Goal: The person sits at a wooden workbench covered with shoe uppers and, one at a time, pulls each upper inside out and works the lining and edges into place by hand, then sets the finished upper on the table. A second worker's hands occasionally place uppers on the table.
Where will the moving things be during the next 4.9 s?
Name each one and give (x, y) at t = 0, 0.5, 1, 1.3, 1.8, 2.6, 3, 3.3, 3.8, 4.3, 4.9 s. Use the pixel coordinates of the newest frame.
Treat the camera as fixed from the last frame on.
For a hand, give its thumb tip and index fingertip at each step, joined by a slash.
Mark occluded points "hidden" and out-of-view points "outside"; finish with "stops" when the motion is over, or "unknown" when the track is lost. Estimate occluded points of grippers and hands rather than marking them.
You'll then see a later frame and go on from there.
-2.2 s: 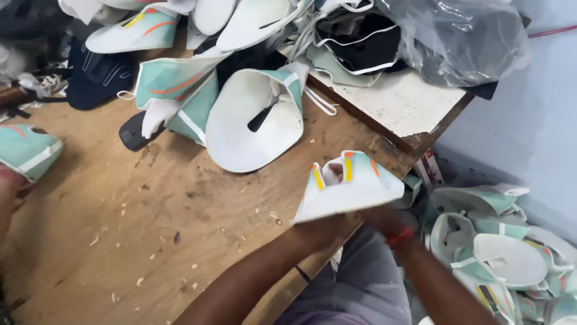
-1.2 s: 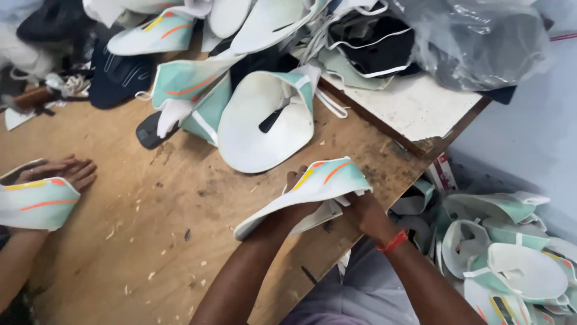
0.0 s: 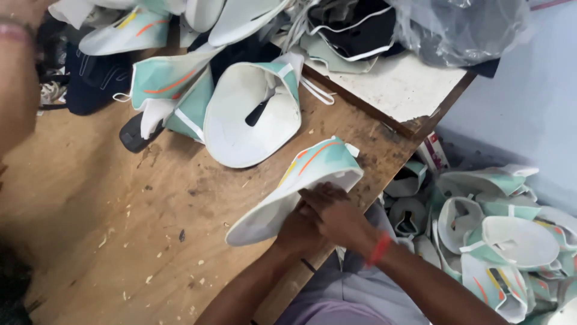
white and mint shoe upper: (298, 185) (327, 164) (347, 164) (350, 171) (350, 176) (362, 175) (346, 179) (442, 206) hidden hidden hidden
white and mint shoe upper: (253, 112) (253, 112) (253, 112) (253, 112) (253, 112) (253, 112) (253, 112) (253, 112) (249, 107) (336, 215) (339, 231)
left hand: (331, 228)/(330, 202) (331, 196)/(315, 163) (313, 187)/(309, 160) (303, 187)/(313, 165) (312, 202)/(314, 178) (334, 240)/(329, 203) (320, 214)/(326, 194) (368, 191)/(370, 169) (235, 144)/(222, 143) (332, 267)/(335, 258) (297, 181)/(291, 157)
right hand: (312, 211)/(305, 191) (342, 224)/(337, 216) (322, 166)/(315, 151) (313, 179)/(316, 156) (330, 183)/(323, 166) (331, 183)/(326, 166) (316, 205)/(306, 182) (307, 244)/(302, 233) (302, 234)/(295, 226) (374, 196)/(371, 164) (388, 220)/(362, 198)

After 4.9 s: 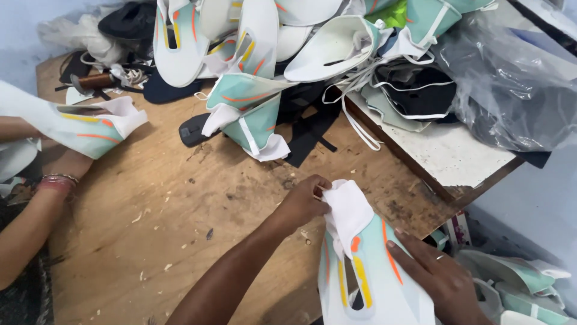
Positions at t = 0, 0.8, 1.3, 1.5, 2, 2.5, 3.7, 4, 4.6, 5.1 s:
white and mint shoe upper: (368, 266) (390, 279) (388, 273) (351, 188) (315, 185) (333, 254) (373, 204) (386, 204) (391, 179) (392, 197)
left hand: (330, 210)/(330, 186) (361, 230)/(377, 198) (370, 157)/(392, 149) (358, 268)/(368, 285) (341, 216)/(349, 202) (343, 223)/(346, 205) (350, 213)/(355, 204) (362, 228)/(364, 204) (367, 227)/(367, 201) (373, 234)/(369, 217)
right hand: (415, 273)/(394, 243) (442, 281)/(426, 247) (422, 250)/(408, 219) (403, 217)/(392, 201) (329, 262)/(343, 252) (346, 273)/(344, 262) (369, 214)/(374, 209) (375, 214)/(376, 214) (360, 195)/(364, 186) (370, 221)/(366, 213)

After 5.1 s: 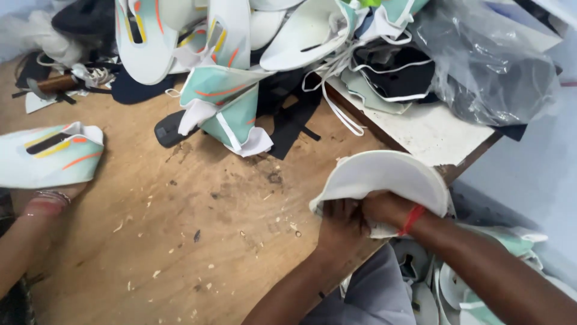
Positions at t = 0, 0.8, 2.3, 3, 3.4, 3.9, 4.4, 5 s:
white and mint shoe upper: (380, 183) (371, 206) (342, 201) (368, 217) (378, 230) (373, 227) (318, 189) (304, 191)
left hand: (365, 221)/(360, 205) (363, 227)/(365, 211) (341, 200)/(344, 191) (379, 208)/(383, 205) (359, 186)/(379, 188) (354, 192)/(368, 193) (335, 179)/(332, 173) (333, 200)/(337, 193)
right hand: (361, 209)/(356, 201) (365, 212)/(365, 201) (357, 217)/(355, 191) (366, 216)/(359, 199) (356, 225)/(353, 207) (346, 229)/(348, 211) (337, 219)/(343, 205) (349, 204)/(344, 200)

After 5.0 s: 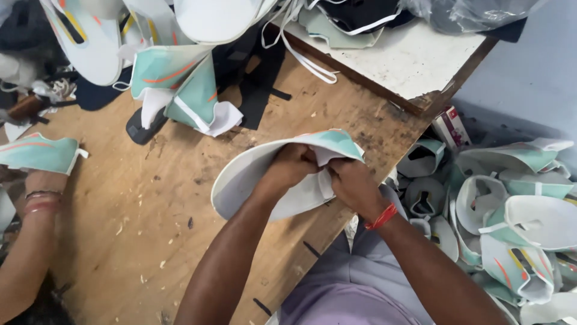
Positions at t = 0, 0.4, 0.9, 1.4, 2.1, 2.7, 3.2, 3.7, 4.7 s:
white and mint shoe upper: (287, 167) (295, 174) (287, 170) (309, 180) (308, 177) (315, 179) (314, 174) (307, 175) (360, 180)
left hand: (319, 170)/(323, 162) (323, 166)/(324, 147) (321, 166)/(319, 160) (325, 172)/(329, 160) (343, 181)/(344, 157) (336, 176)/(337, 156) (329, 183)/(332, 160) (326, 199)/(322, 173) (343, 176)/(333, 150)
right hand: (333, 172)/(329, 168) (334, 175)/(334, 165) (343, 170)/(338, 167) (335, 210)/(340, 180) (348, 188)/(349, 182) (356, 185)/(354, 170) (360, 197)/(353, 180) (342, 204)/(337, 180) (348, 232)/(342, 231)

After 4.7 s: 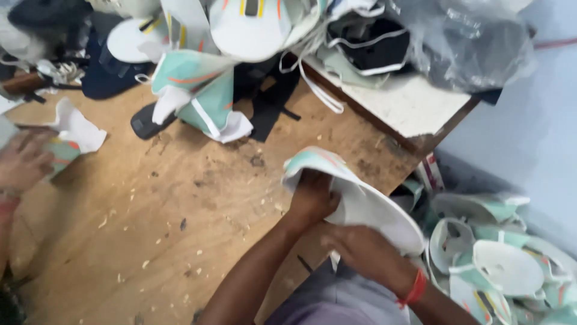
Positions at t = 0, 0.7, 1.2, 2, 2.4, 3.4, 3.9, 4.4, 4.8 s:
white and mint shoe upper: (352, 197) (361, 191) (358, 186) (354, 191) (354, 189) (361, 193) (369, 189) (400, 167) (389, 177)
left hand: (336, 191)/(328, 166) (324, 167)/(327, 162) (319, 196)/(319, 186) (310, 184)/(315, 172) (311, 181)/(316, 169) (333, 230)/(319, 198) (348, 258)/(344, 219) (330, 213)/(323, 190) (364, 240)/(364, 218)
right hand: (337, 245)/(331, 244) (343, 204)/(338, 178) (339, 197)/(339, 186) (307, 200)/(312, 172) (306, 190)/(312, 169) (336, 229)/(330, 209) (315, 209)/(315, 185) (367, 197)/(365, 168) (409, 210)/(395, 191)

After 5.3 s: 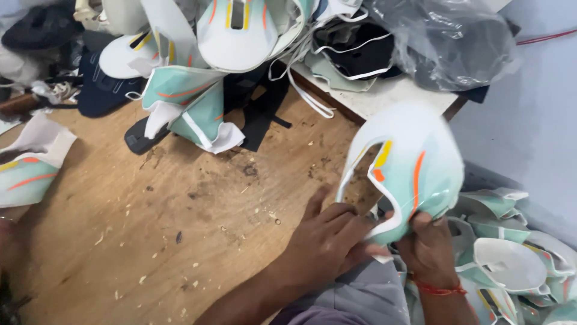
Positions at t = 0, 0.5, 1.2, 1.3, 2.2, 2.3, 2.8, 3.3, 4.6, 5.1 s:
white and mint shoe upper: (404, 173) (343, 168) (466, 162) (508, 190) hidden hidden hidden hidden hidden hidden
white and mint shoe upper: (237, 31) (237, 31) (237, 31) (237, 31) (303, 28) (349, 124) (352, 232) (349, 237) hidden (406, 241)
left hand: (379, 248)/(372, 224) (352, 266)/(340, 257) (494, 266)/(516, 253) (453, 209)/(461, 193) (269, 96)/(251, 70) (298, 179)/(287, 159) (292, 184)/(293, 179) (295, 159)/(281, 158) (275, 179)/(266, 150) (343, 160)/(351, 128)
right hand: (420, 211)/(400, 198) (381, 196)/(357, 191) (324, 213)/(325, 206) (320, 204)/(323, 200) (335, 202)/(360, 181) (369, 190)/(386, 169) (381, 244)/(379, 217) (395, 230)/(386, 206) unknown

